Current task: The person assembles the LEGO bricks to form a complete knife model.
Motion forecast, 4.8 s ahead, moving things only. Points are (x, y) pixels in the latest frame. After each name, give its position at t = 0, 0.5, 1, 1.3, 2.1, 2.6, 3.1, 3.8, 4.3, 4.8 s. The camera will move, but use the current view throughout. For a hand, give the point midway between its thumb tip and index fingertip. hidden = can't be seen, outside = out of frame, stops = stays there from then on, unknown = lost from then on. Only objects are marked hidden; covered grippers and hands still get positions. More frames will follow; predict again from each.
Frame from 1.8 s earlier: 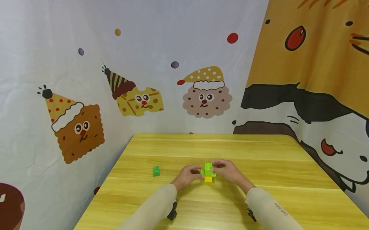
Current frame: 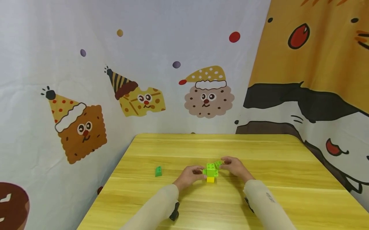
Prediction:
lime green square brick: (219, 164) (219, 165) (218, 166) (219, 165) (220, 161) (217, 159) (210, 163) stops
right hand: (222, 163) (221, 165) (221, 167) (222, 168) (223, 163) (219, 161) (213, 166) stops

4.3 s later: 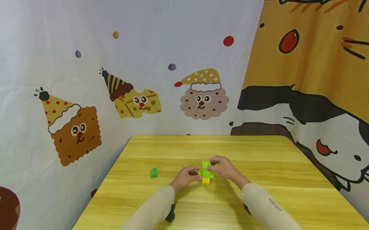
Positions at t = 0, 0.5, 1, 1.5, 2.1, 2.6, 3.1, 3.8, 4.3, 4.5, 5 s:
left hand: (203, 175) (203, 174) (203, 175) (203, 175) (203, 175) (203, 175) (203, 175) (199, 170) (180, 160) (169, 158) (153, 165)
right hand: (207, 166) (206, 167) (207, 166) (207, 166) (207, 166) (211, 168) (213, 173) (211, 176) stops

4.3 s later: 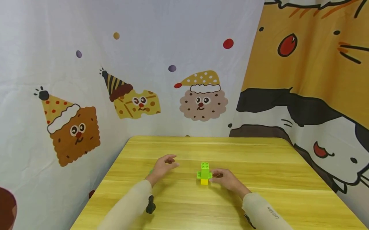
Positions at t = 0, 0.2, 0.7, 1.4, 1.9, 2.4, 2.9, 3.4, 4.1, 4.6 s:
dark green sloped brick: (153, 175) (153, 175) (153, 175) (153, 174) (156, 174) (161, 175) (167, 173) stops
left hand: (179, 161) (168, 159) (152, 166) (154, 171) (155, 171) (158, 172) (163, 173) (165, 175) (169, 175) (169, 175)

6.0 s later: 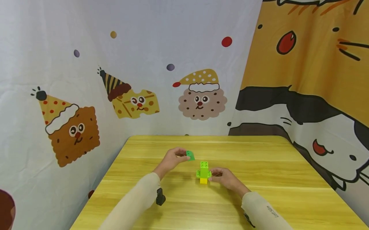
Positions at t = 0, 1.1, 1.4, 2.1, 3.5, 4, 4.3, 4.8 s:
dark green sloped brick: (190, 156) (204, 161) stops
left hand: (190, 156) (204, 161) (204, 162) (205, 162) (206, 163) (208, 164) (207, 165) (205, 163)

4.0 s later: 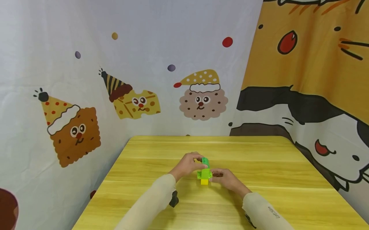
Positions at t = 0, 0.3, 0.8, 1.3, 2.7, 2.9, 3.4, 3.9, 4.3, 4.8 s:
lime green square brick: (206, 170) (205, 170) (205, 170) (205, 170) (204, 171) (205, 171) (205, 168) (204, 164) (202, 162) (202, 161)
dark green sloped brick: (206, 163) (205, 163) (205, 163) (205, 163) (205, 164) (205, 164) (205, 161) (203, 157) stops
left hand: (209, 164) (208, 165) (206, 163) (205, 165) (202, 164) (204, 165) (204, 163) (203, 158) stops

